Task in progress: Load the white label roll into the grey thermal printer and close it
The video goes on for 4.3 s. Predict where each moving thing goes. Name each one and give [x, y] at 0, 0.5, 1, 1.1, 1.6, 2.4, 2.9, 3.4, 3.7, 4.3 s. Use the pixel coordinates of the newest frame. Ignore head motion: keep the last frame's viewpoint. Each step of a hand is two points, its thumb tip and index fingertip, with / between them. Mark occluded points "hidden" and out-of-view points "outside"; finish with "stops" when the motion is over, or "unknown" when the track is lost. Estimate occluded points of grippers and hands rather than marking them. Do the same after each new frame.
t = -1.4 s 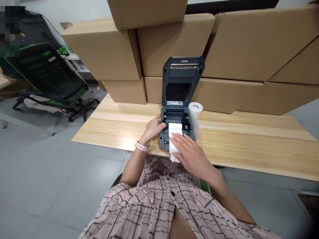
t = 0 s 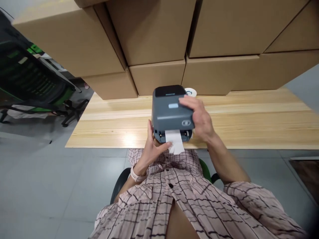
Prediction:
grey thermal printer: [172, 114] [171, 116] [171, 116] [172, 116] [171, 115] [172, 102] [170, 97] stops
small narrow white paper roll: [174, 141] [175, 146] [176, 147] [176, 147] [175, 148] [171, 119] [171, 119] [170, 118] [187, 115] [208, 120]
left hand: [171, 140]/[150, 118] [165, 125]/[153, 111] [173, 145]/[176, 155] [179, 144]/[180, 154] [170, 146]/[167, 157] [159, 112]/[156, 103] [163, 115]/[158, 104] [161, 116]/[159, 106] [157, 117]/[160, 107] [157, 116]/[160, 108]
right hand: [193, 111]/[177, 103] [183, 126]/[173, 117] [185, 125]/[174, 121] [185, 125]/[174, 121] [176, 127]/[171, 122] [196, 94]/[202, 64] [179, 68]/[190, 39] [164, 115]/[162, 115] [190, 119]/[177, 112] [208, 123]/[209, 103]

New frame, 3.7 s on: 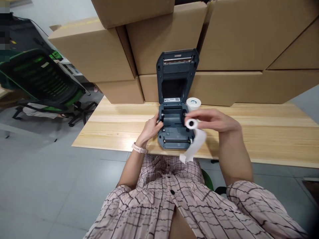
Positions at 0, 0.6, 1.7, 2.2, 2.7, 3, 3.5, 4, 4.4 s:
grey thermal printer: [175, 104] [175, 104] [174, 102] [174, 103] [175, 104] [175, 104] [175, 105] [176, 122] [176, 124]
small narrow white paper roll: [192, 123] [212, 130] stops
large white label roll: [193, 105] [193, 105] [174, 117] [172, 117] [173, 118] [173, 117] [175, 120] [180, 156] [180, 156]
left hand: [162, 123]/[165, 114] [162, 122]/[165, 115] [161, 122]/[164, 115] [161, 122]/[164, 113] [163, 120]/[163, 111] [165, 124]/[160, 115] [174, 140]/[160, 121] [159, 133]/[148, 120] [167, 133]/[162, 120]
right hand: [195, 127]/[182, 119] [212, 133]/[214, 113] [172, 128]/[169, 116] [171, 134]/[165, 123] [169, 150]/[166, 135] [168, 155]/[164, 138] [216, 46]/[190, 53] [191, 129]/[178, 123] [187, 133]/[194, 117]

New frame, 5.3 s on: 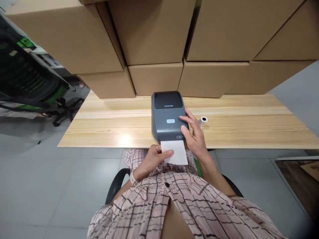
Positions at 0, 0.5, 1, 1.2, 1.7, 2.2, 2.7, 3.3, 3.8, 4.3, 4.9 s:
grey thermal printer: [169, 116] [168, 117] [169, 116] [169, 116] [170, 110] [167, 98] stops
small narrow white paper roll: [203, 121] [203, 121] [203, 121] [203, 121] [203, 121] [203, 121] [203, 121] [203, 121] [203, 121] [203, 121] [195, 124]
large white label roll: [174, 152] [173, 152] [172, 151] [172, 151] [172, 151] [172, 151] [166, 111] [188, 99] [194, 94] [188, 98] [188, 98]
left hand: [175, 151]/[175, 153] [163, 143]/[162, 153] [154, 132]/[151, 116] [151, 132]/[147, 116] [147, 113]/[144, 94] [159, 116]/[154, 102] [156, 116]/[155, 106] stops
right hand: [182, 126]/[177, 117] [170, 129]/[168, 124] [189, 128]/[186, 115] [191, 128]/[187, 115] [191, 109]/[193, 86] [176, 42]/[187, 28] [161, 113]/[158, 104] [189, 113]/[173, 84] [190, 97]/[189, 81] [198, 102]/[198, 89] [192, 128]/[192, 123]

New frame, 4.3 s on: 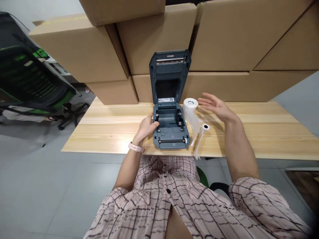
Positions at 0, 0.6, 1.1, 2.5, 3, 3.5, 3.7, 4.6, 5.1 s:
grey thermal printer: [169, 105] [170, 105] [170, 105] [169, 105] [170, 106] [171, 114] [170, 123] stops
small narrow white paper roll: [205, 128] [197, 134] hidden [168, 127] [170, 127] [170, 128] [172, 153] stops
left hand: [157, 124]/[158, 113] [156, 124]/[158, 113] [157, 125]/[157, 112] [161, 120]/[155, 113] [168, 135]/[153, 120] [167, 147]/[147, 128] [157, 139]/[144, 123] [169, 150]/[172, 162] [174, 152]/[174, 160]
right hand: [200, 110]/[199, 97] [194, 136]/[193, 131] unknown

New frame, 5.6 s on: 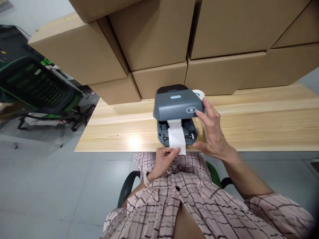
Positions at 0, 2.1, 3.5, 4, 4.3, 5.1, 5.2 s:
grey thermal printer: [176, 114] [173, 99] hidden [172, 100] stops
small narrow white paper roll: [175, 127] [239, 120] [215, 120] stops
large white label roll: [198, 96] [198, 96] [172, 115] stops
left hand: [180, 148]/[181, 156] [161, 120]/[160, 103] unknown
right hand: [191, 144]/[193, 110] [238, 125]/[232, 112] [170, 123]/[165, 113] [172, 139]/[165, 127] [171, 150]/[165, 133] [170, 151]/[165, 136] [170, 150]/[165, 136]

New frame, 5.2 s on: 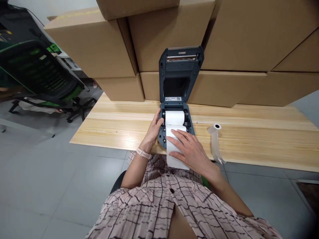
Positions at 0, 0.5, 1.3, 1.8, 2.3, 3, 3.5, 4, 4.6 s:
grey thermal printer: [176, 104] [177, 104] [176, 103] [176, 105] [177, 120] [177, 123] stops
large white label roll: [174, 118] [175, 118] [174, 118] [175, 119] [178, 142] [178, 158] hidden hidden [178, 160]
left hand: [164, 118]/[161, 108] [173, 142]/[162, 123] [170, 140]/[165, 125] [172, 140]/[156, 118] [173, 151]/[151, 127] [168, 133]/[159, 119] unknown
right hand: [169, 153]/[164, 138] [169, 153]/[167, 139] [170, 155]/[168, 140] [210, 27]/[195, 34] [197, 122]/[182, 113] [189, 136]/[196, 118] unknown

